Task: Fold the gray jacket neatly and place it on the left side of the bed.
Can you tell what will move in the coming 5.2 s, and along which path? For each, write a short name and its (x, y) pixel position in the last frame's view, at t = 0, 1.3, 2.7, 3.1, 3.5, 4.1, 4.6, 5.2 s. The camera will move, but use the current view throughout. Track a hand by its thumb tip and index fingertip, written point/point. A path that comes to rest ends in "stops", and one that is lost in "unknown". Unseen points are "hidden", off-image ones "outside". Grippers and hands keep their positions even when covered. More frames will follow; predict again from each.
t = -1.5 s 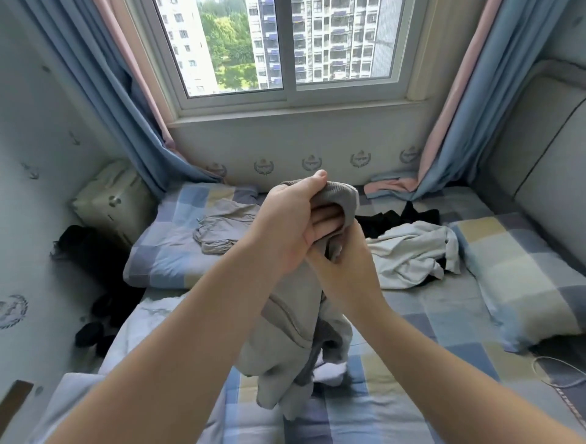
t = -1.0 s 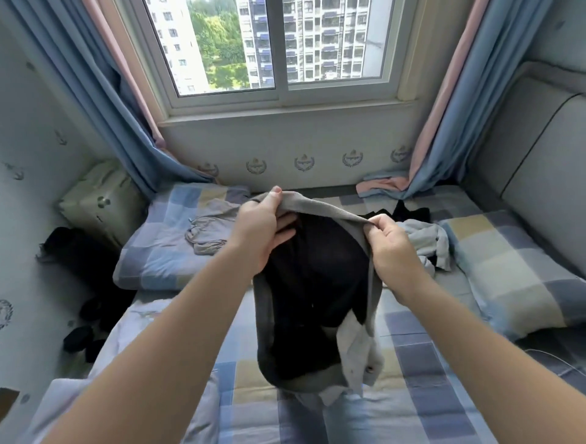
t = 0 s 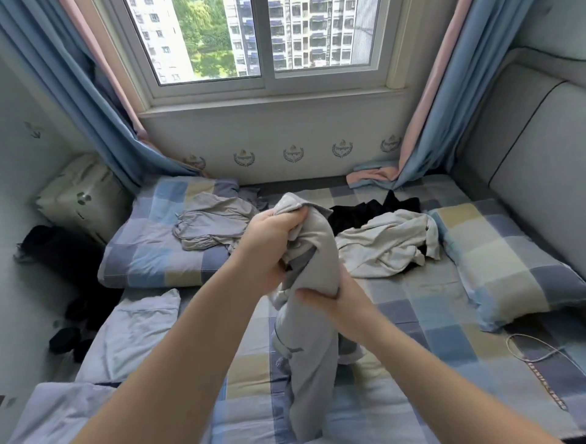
gray zip jacket with knit sleeve panels: (309, 320) (332, 322) (277, 316) (360, 318) (337, 292) (259, 332) (330, 326) (314, 286)
left hand: (306, 208)/(309, 220) (335, 284)/(319, 270) (269, 206)/(261, 208) (333, 306)/(333, 296) (279, 238)/(286, 244) (266, 216)/(271, 222) (334, 266)/(310, 264) (293, 194)/(302, 197)
right hand: (297, 290)/(305, 263) (348, 238)/(344, 232) (310, 259)/(313, 273) (356, 201)/(346, 207) (393, 227)/(405, 220) (305, 244)/(310, 251) (314, 186)/(319, 196) (335, 230)/(343, 209)

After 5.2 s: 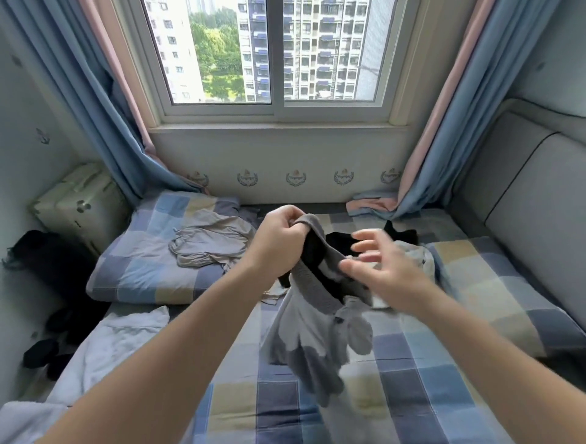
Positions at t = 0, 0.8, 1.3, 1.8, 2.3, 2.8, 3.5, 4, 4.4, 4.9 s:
gray zip jacket with knit sleeve panels: (316, 320) (272, 326) (303, 294) (313, 345) outside outside (337, 336) (316, 348) (321, 356) (325, 365)
left hand: (301, 225)/(310, 229) (195, 220)/(213, 223) (220, 211)/(236, 205) (245, 254)/(258, 251) (357, 329)/(365, 350) outside (286, 262)/(282, 268) (301, 347)/(296, 342) outside/(302, 441) outside
right hand: (341, 264)/(349, 243) (325, 191)/(322, 205) (355, 225)/(347, 221) (410, 223)/(416, 225) (513, 301)/(495, 303) outside (361, 255)/(366, 262) (337, 344)/(340, 328) (375, 429)/(370, 403) (393, 429)/(380, 415)

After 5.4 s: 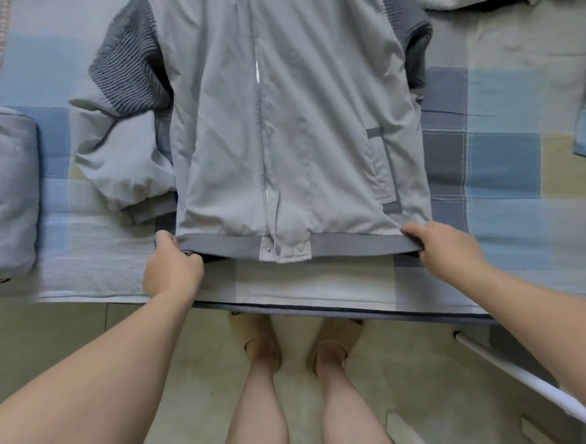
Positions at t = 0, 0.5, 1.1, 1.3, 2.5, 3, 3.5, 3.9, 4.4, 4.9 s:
gray zip jacket with knit sleeve panels: (288, 101) (278, 117) (273, 122) (281, 116) (296, 124) (267, 136) (262, 139) (245, 106) (190, 92) outside
left hand: (182, 260)/(173, 248) (163, 281)/(157, 275) (192, 288)/(191, 276) (271, 284)/(270, 269) (246, 225)/(237, 220) (181, 266)/(180, 263) (168, 270)/(157, 277) (125, 230)/(114, 233) (63, 131)/(66, 130) outside
right hand: (424, 246)/(400, 227) (427, 266)/(426, 260) (400, 271)/(394, 267) (407, 286)/(400, 286) (313, 253)/(306, 233) (205, 281)/(213, 242) (211, 291)/(214, 246) (193, 265)/(200, 242) (109, 152)/(124, 115) outside

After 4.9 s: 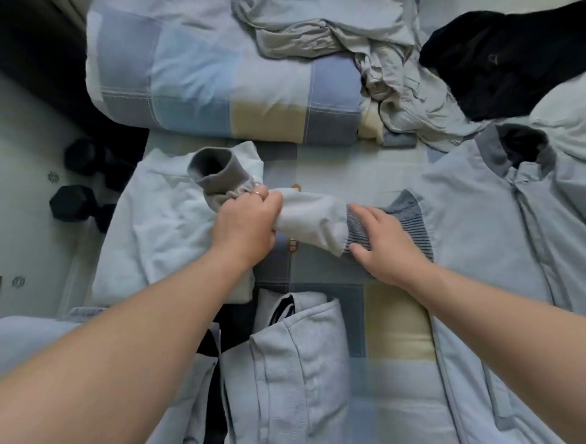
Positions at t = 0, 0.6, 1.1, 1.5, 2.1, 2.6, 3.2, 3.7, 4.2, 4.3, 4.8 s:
gray zip jacket with knit sleeve panels: (536, 275) (441, 266) (415, 232) (407, 221) (504, 269) (523, 278) (512, 271) (503, 269) (532, 274) (545, 280) (562, 310)
left hand: (267, 221)/(271, 210) (241, 205)/(207, 180) (192, 192)/(187, 182) (181, 195)/(184, 186) (291, 231)/(289, 207) (347, 210)/(334, 210) (342, 227)/(340, 212) (331, 187)/(331, 183) (311, 220)/(303, 195) (337, 231)/(332, 202) outside/(537, 425)
right hand: (350, 244)/(352, 204) (298, 220)/(300, 210) (259, 211)/(279, 225) (270, 211)/(272, 217) (395, 256)/(398, 236) (380, 203)/(377, 190) (381, 210)/(378, 204) (369, 195)/(365, 181) (394, 248)/(398, 220) (421, 269)/(421, 240) outside

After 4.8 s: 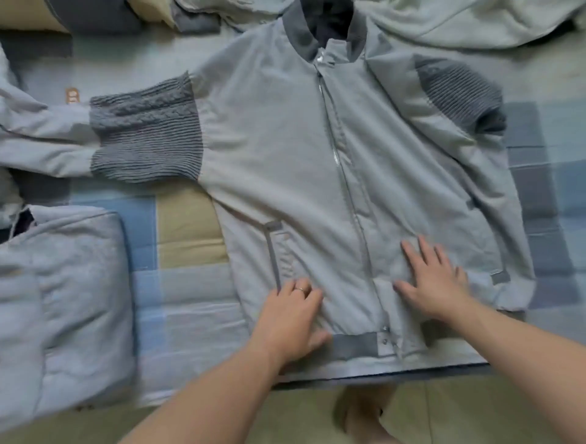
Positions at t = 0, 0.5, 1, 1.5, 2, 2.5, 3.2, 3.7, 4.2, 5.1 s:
gray zip jacket with knit sleeve panels: (353, 192) (351, 190) (347, 188) (344, 186) (365, 189) (372, 183) (431, 150) (428, 139) (458, 131) (568, 76)
left hand: (329, 335)/(315, 301) (298, 350)/(304, 339) (310, 272)/(306, 266) (331, 262)/(329, 238) (469, 232)/(457, 206) (484, 213)/(465, 181) (526, 152)/(518, 105) (533, 158)/(525, 114) (579, 118)/(580, 86) outside
right hand: (393, 279)/(403, 239) (426, 348)/(414, 300) (345, 324)/(334, 296) (396, 259)/(385, 234) (520, 197)/(525, 162) (497, 165)/(500, 170) outside outside outside outside

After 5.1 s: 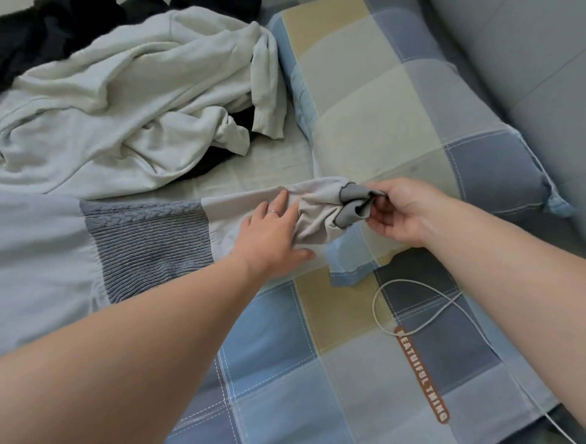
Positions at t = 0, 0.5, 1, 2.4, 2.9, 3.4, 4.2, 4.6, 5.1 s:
gray zip jacket with knit sleeve panels: (41, 293) (69, 297) (54, 300) outside outside outside outside outside outside
left hand: (312, 252)/(300, 199) (300, 275)/(305, 237) (297, 266)/(298, 217) outside outside outside outside outside outside/(51, 420)
right hand: (362, 193)/(366, 193) (339, 231)/(345, 213) (368, 199)/(367, 212) outside outside outside outside outside (243, 382)/(266, 362)

